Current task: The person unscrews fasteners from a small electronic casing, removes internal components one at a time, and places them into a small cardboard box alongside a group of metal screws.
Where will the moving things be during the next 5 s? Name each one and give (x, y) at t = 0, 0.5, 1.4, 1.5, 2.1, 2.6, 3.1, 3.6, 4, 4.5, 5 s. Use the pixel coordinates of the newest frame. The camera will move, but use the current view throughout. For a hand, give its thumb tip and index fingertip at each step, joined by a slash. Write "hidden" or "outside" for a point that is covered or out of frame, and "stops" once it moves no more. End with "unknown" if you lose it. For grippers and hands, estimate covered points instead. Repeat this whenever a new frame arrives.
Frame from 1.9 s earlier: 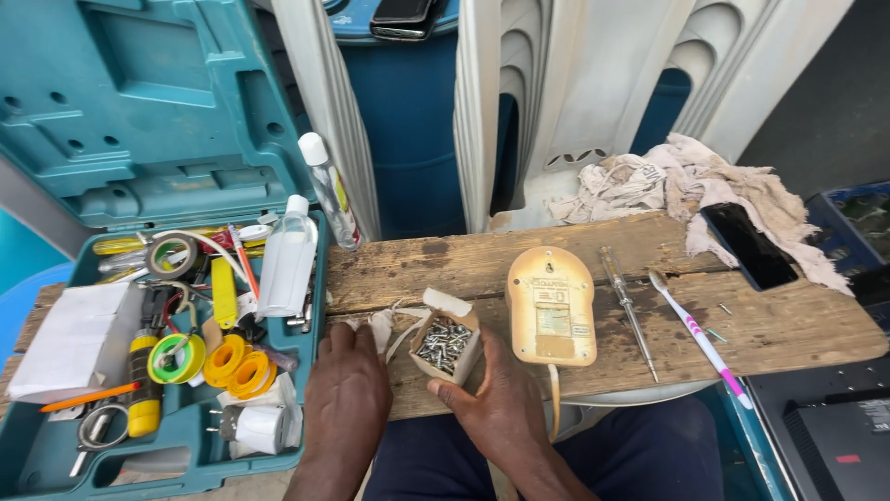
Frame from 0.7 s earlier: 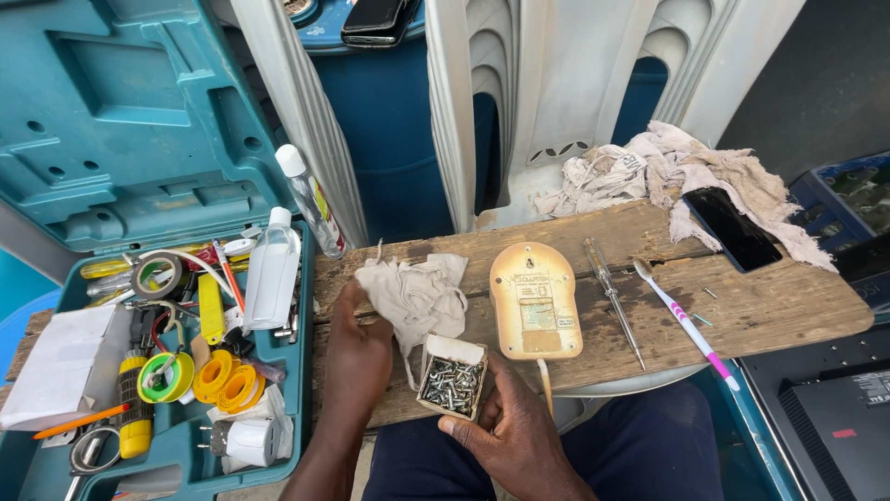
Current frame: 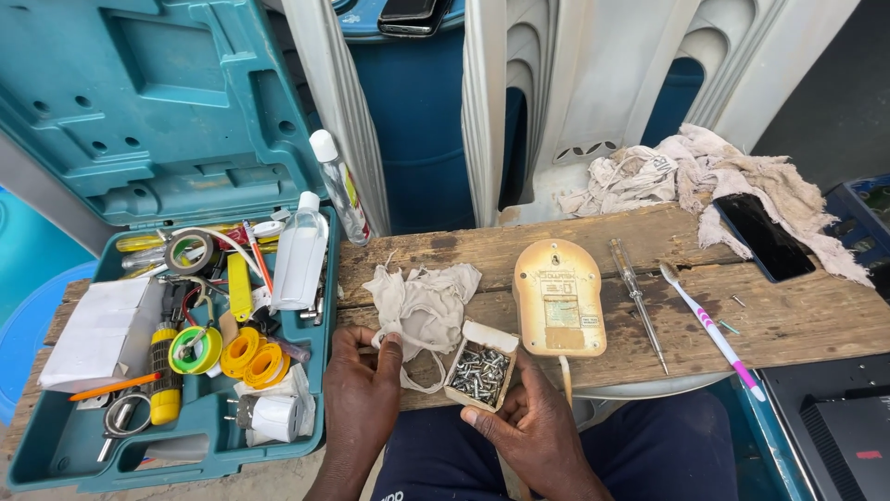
small off-white cloth scrap: (423, 305) (435, 298) (418, 289) (422, 293) (425, 307) (416, 329) (405, 354) (400, 337) (395, 344) (402, 335) (413, 300)
small cardboard box of screws: (480, 370) (478, 371) (525, 341) (538, 331) (528, 325) stops
cream electronic casing with cord: (559, 299) (559, 299) (596, 283) (608, 278) (601, 274) stops
left hand: (393, 337)/(378, 348) (419, 319)/(420, 292) (448, 331)/(455, 298) (434, 331)/(439, 299) (418, 353)/(411, 325) (368, 339)/(376, 313) (385, 334)/(384, 316) (356, 333)/(358, 296) (354, 338)/(372, 304) (360, 311)/(387, 288) (354, 346)/(385, 341)
right hand: (467, 413)/(499, 343) (466, 411)/(503, 344) (504, 368)/(558, 321) (517, 360)/(581, 315) (455, 359)/(456, 330) (436, 362)/(435, 343) (411, 344)/(435, 357) (451, 359)/(450, 350) (417, 376)/(432, 383) (413, 324)/(414, 311) (433, 348)/(423, 335)

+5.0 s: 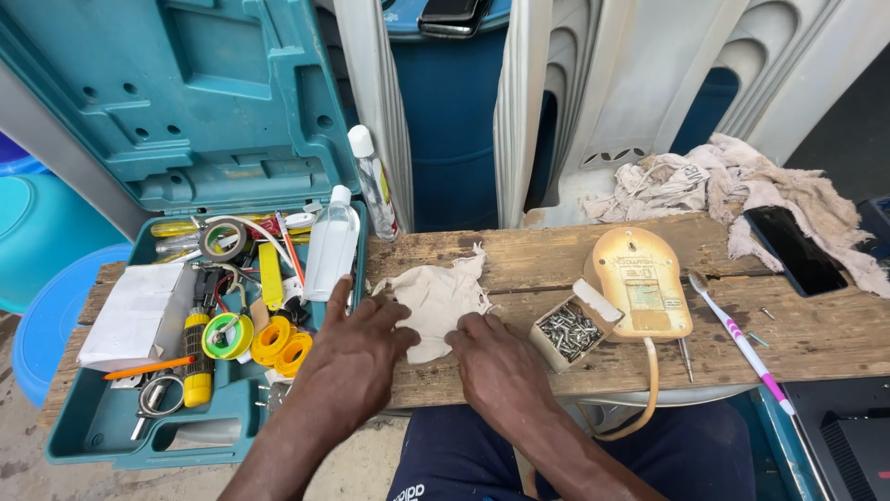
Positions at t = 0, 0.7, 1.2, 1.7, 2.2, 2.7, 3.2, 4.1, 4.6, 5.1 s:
small cardboard box of screws: (570, 331) (570, 331) (572, 329) (571, 326) (565, 333) (498, 315) (458, 318) (465, 312) (470, 307) (479, 307)
pile of metal screws: hidden hidden hidden hidden hidden hidden (452, 343) (437, 334) (438, 330) (442, 324)
left hand: (385, 347)/(414, 343) (452, 341)/(429, 293) (483, 342)/(465, 288) (490, 350)/(468, 295) (422, 344)/(437, 302) (442, 390)/(459, 380) (440, 397)/(447, 394) (436, 393)/(448, 384) (438, 359)/(424, 324) (447, 374)/(456, 337)
right hand: (462, 352)/(451, 338) (573, 367)/(634, 336) (549, 369)/(618, 325) (553, 361)/(610, 321) (538, 369)/(601, 331) (512, 348)/(509, 280) (488, 345)/(457, 282) (488, 340)/(463, 272) (492, 337)/(469, 266) (499, 340)/(474, 270)

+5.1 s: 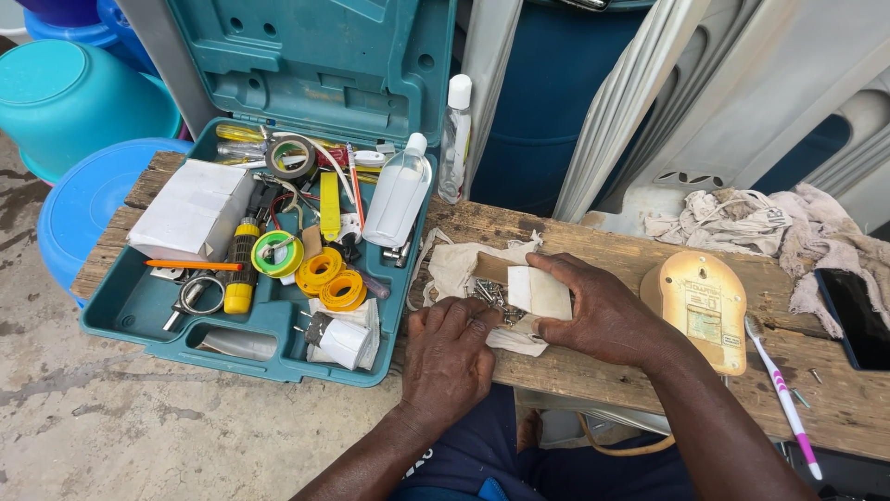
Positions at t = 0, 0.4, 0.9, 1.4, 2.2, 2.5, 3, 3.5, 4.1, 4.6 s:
small cardboard box of screws: (531, 291) (543, 299) (547, 299) (552, 305) (550, 300) (555, 299) (564, 304) (568, 291) stops
left hand: (481, 349)/(501, 315) (463, 314)/(471, 282) (477, 313)/(475, 301) (459, 299)/(462, 298) (463, 301)/(464, 302) (470, 305)/(469, 309) (487, 313)/(485, 313) stops
right hand: (539, 330)/(529, 253) (547, 332)/(536, 264) (551, 334)/(540, 269) (571, 343)/(552, 274) (568, 336)/(562, 273) (573, 343)/(571, 276) (578, 348)/(613, 273) (599, 317)/(583, 290) (604, 304)/(598, 307) (598, 294)/(598, 312)

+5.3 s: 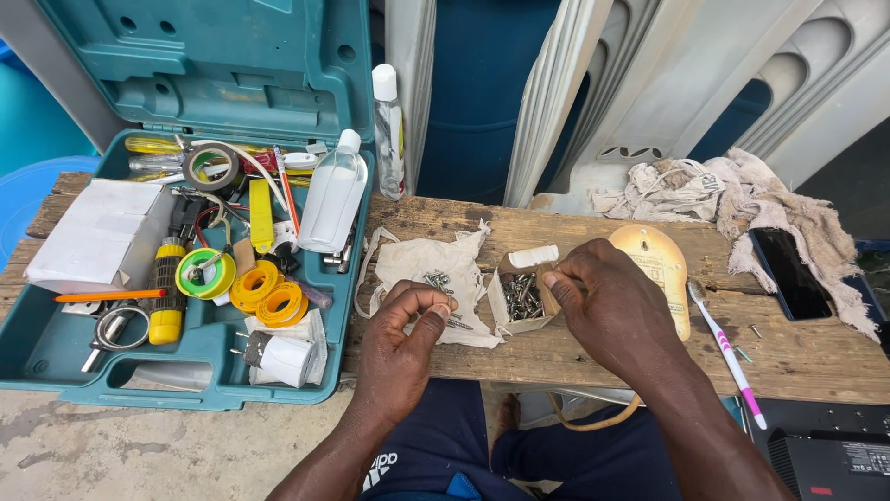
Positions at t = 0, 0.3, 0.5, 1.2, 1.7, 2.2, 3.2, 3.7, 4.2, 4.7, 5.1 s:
small cardboard box of screws: (521, 295) (521, 295) (521, 295) (521, 295) (521, 295) (521, 295) (521, 295) (521, 295) (521, 295) (533, 287) (540, 290)
cream electronic casing with cord: (651, 276) (651, 276) (651, 276) (651, 276) (634, 257) (628, 259) (632, 260) (632, 261) (653, 278) stops
single long thin screw: (541, 276) (495, 311) (495, 330) (725, 303) (676, 302) (670, 307) (665, 310) hidden hidden hidden hidden
left hand: (442, 306)/(454, 310) (462, 319)/(476, 328) (491, 331)/(498, 342) (637, 334)/(663, 300) (634, 313)/(648, 306) (634, 313)/(647, 307) (637, 320)/(656, 299) (645, 325)/(655, 300) (416, 326)/(442, 320) (429, 327)/(463, 282) (427, 312)/(451, 278)
right hand: (549, 277)/(554, 283) (512, 310)/(502, 294) (506, 336)/(490, 318) (741, 307)/(738, 287) (685, 306)/(685, 301) (681, 306)/(674, 302) (677, 310)/(672, 304) (675, 298)/(692, 267) (548, 334)/(564, 253) (528, 326)/(554, 250) (540, 332)/(561, 258)

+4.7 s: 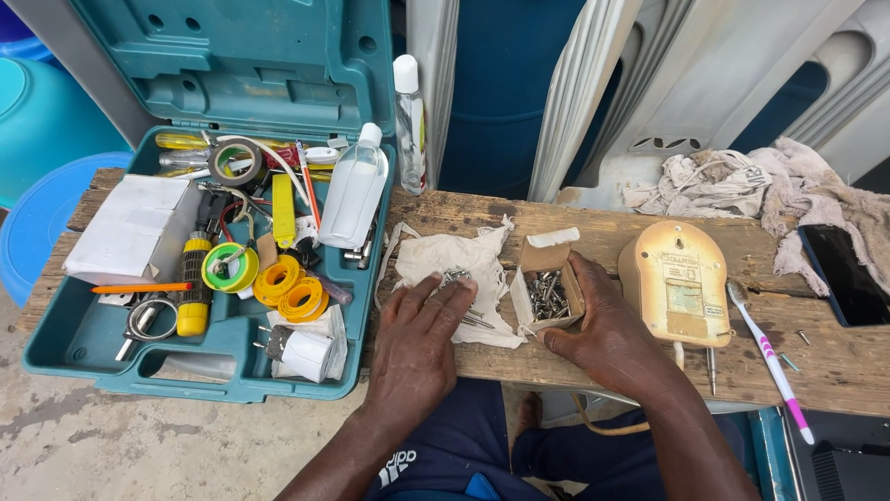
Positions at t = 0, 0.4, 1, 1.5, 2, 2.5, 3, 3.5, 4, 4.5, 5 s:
small cardboard box of screws: (547, 292) (557, 295) (551, 286) (497, 286) (495, 284) (492, 287) (494, 286) (500, 283) (494, 285) (500, 292) (513, 292)
left hand: (438, 331)/(473, 286) (437, 314)/(462, 280) (424, 320)/(442, 285) (441, 336)/(450, 346) (434, 337)/(447, 344) (432, 334)/(452, 308) (460, 322)/(469, 298) (455, 311)/(458, 308) (436, 296)/(441, 288) (433, 302)/(447, 291) (437, 305)/(457, 298)
right hand: (542, 331)/(571, 251) (554, 339)/(579, 261) (542, 327)/(572, 255) (512, 326)/(505, 249) (514, 323)/(505, 242) (511, 328)/(502, 246) (512, 324)/(515, 227) (516, 326)/(521, 235) (506, 318)/(507, 247) (523, 325)/(518, 253) (540, 327)/(527, 260)

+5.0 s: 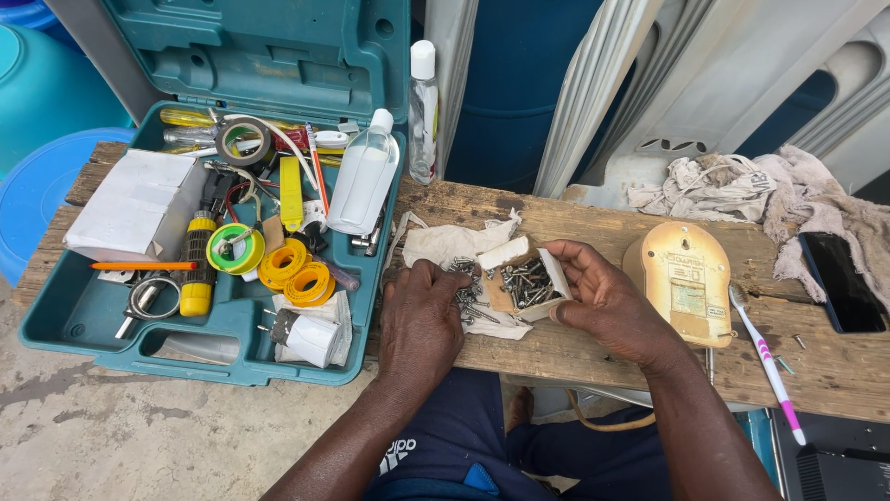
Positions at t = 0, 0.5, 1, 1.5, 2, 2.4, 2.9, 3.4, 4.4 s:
left hand: (446, 294)/(466, 287) (448, 295)/(464, 285) (482, 301)/(489, 309) (475, 302)/(496, 296) (474, 302)/(484, 301) (461, 295)/(480, 293) (372, 214)/(381, 198) (407, 222)/(414, 237) (404, 227)/(407, 231)
right hand: (549, 319)/(538, 252) (544, 318)/(536, 251) (529, 323)/(529, 252) (524, 325)/(525, 255) (529, 323)/(529, 255) (540, 315)/(546, 249) (545, 316)/(560, 249) (552, 314)/(571, 251) (555, 316)/(573, 250)

